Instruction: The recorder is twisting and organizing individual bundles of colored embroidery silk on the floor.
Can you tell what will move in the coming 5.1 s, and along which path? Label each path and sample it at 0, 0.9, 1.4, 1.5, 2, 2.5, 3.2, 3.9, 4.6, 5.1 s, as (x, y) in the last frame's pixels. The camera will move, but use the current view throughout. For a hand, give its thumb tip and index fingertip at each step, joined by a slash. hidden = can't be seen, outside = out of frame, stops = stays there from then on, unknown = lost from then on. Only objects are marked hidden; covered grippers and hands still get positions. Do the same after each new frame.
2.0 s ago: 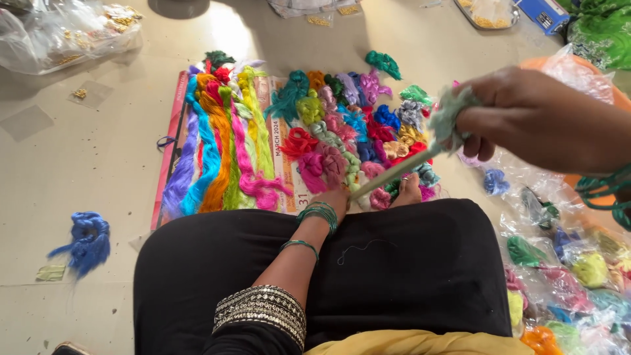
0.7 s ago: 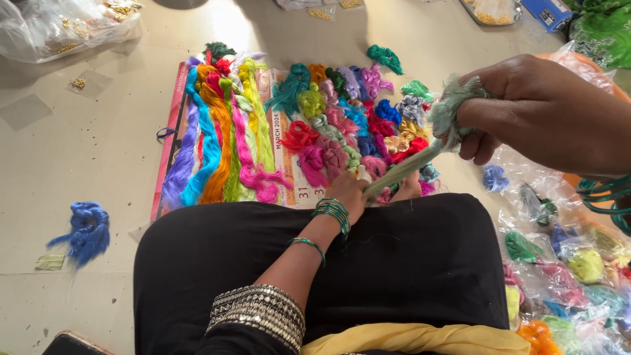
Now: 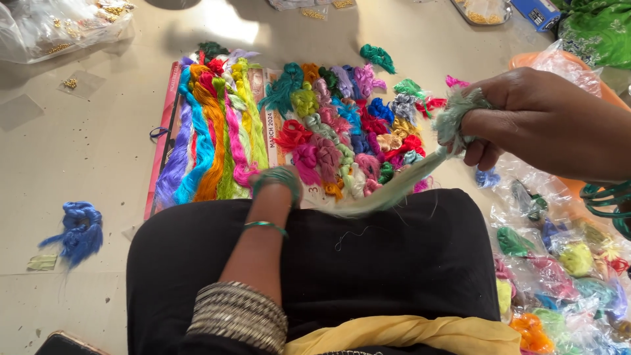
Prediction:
pale mint green silk thread bundle: (429, 163) (426, 154) (428, 156) (427, 155) (423, 157) (449, 177) (453, 142) (439, 174) (448, 178) (444, 152)
left hand: (300, 204)/(289, 182) (407, 185)/(407, 176) (391, 189)/(397, 183) (387, 188)/(392, 190) (344, 180)/(353, 179) (324, 205)/(320, 196) (444, 170)/(443, 154) (344, 208)/(347, 207) (284, 194)/(284, 172) (460, 184)/(456, 175)
right hand: (458, 119)/(455, 138) (447, 116)/(447, 137) (449, 116)/(447, 135) (451, 113)/(449, 134) (452, 119)/(450, 140) (496, 126)/(486, 146) (467, 132)/(458, 147) (477, 139)/(470, 159) (490, 139)/(478, 160) (451, 146)/(447, 165)

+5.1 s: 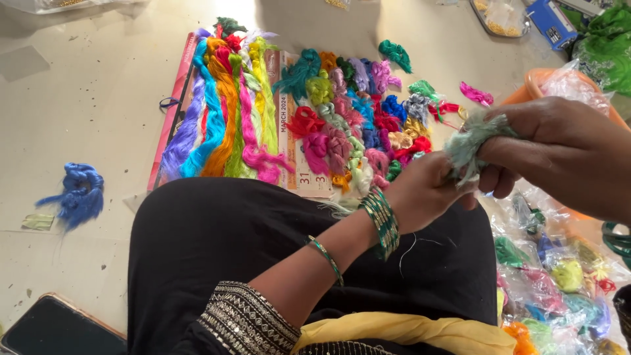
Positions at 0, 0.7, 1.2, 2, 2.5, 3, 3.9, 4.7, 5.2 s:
pale mint green silk thread bundle: (468, 151) (401, 155) (387, 141) (351, 142) (341, 124) (333, 117) (333, 115) (331, 122) (336, 122)
left hand: (479, 184)/(476, 176) (376, 167)/(381, 168) (355, 156)/(355, 171) (340, 131)/(356, 139) (345, 124)/(353, 142) (332, 109)/(346, 123) (336, 112)/(341, 129) (332, 140)/(337, 148) (339, 145)/(340, 154)
right hand: (478, 145)/(471, 164) (440, 166)/(444, 143) (438, 142)/(438, 120) (398, 154)/(374, 118) (353, 125)/(344, 106) (352, 122)/(341, 103) (353, 128)/(354, 115) (361, 122)/(359, 113) (334, 134)/(335, 146)

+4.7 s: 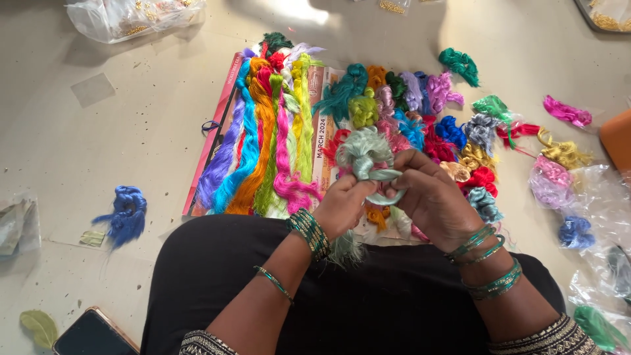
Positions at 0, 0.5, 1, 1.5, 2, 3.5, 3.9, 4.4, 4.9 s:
pale mint green silk thread bundle: (368, 168) (373, 169) (380, 181) (379, 183) (376, 185) (364, 185) (367, 192) (370, 189) (374, 191)
left hand: (371, 184)/(377, 192) (375, 195)/(377, 203) (382, 198)/(387, 203) (386, 195)/(368, 180) (382, 192)/(366, 175) (370, 187)/(353, 181) (366, 189)/(364, 190) (368, 187)/(370, 194) (377, 192)/(375, 196)
right hand: (399, 178)/(398, 166) (367, 186)/(369, 198) (378, 171)/(385, 187) (386, 163)/(382, 176) (384, 165)/(389, 163) (380, 186)/(375, 176) (377, 187)/(371, 181) (378, 180)/(368, 173) (382, 184)/(375, 191)

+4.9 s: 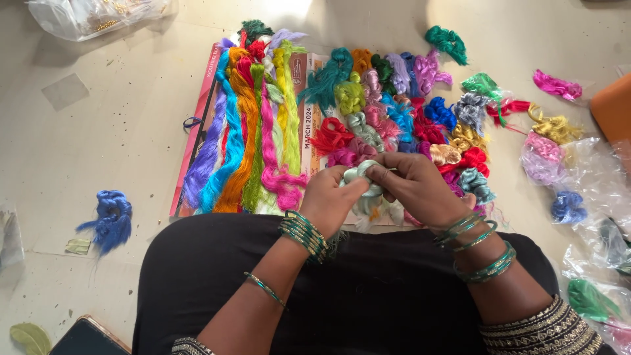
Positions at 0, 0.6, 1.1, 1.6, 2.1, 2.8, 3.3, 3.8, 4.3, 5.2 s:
pale mint green silk thread bundle: (362, 179) (367, 178) (371, 180) (369, 181) (358, 175) (341, 154) (348, 138) (347, 146) (343, 152) (374, 148)
left hand: (365, 181)/(364, 185) (366, 179)/(368, 185) (359, 177)/(361, 186) (365, 169)/(372, 180) (349, 162)/(362, 171) (339, 153)/(344, 155) (356, 163)/(353, 148) (348, 162)/(349, 145) (342, 154)/(338, 149) (357, 163)/(353, 169)
right hand: (370, 172)/(363, 179) (388, 160)/(379, 164) (389, 154)/(376, 151) (381, 156)/(370, 156) (369, 151)/(356, 157) (364, 158)/(360, 153) (374, 153)/(362, 155) (364, 165)/(363, 155) (355, 173)/(357, 161) (398, 137)/(391, 137)

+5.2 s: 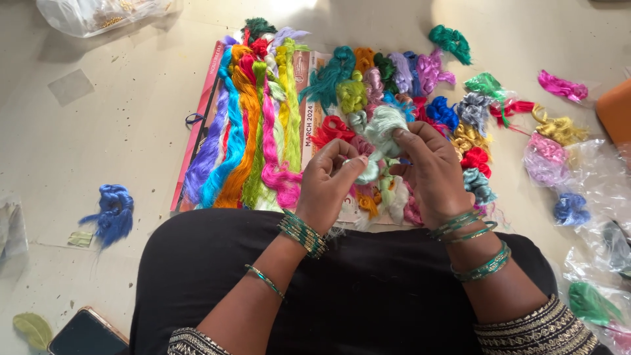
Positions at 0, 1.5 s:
pale mint green silk thread bundle: (379, 144) (382, 165)
left hand: (361, 159)/(357, 165) (367, 159)/(380, 157)
right hand: (403, 133)/(397, 134) (397, 162)/(403, 148)

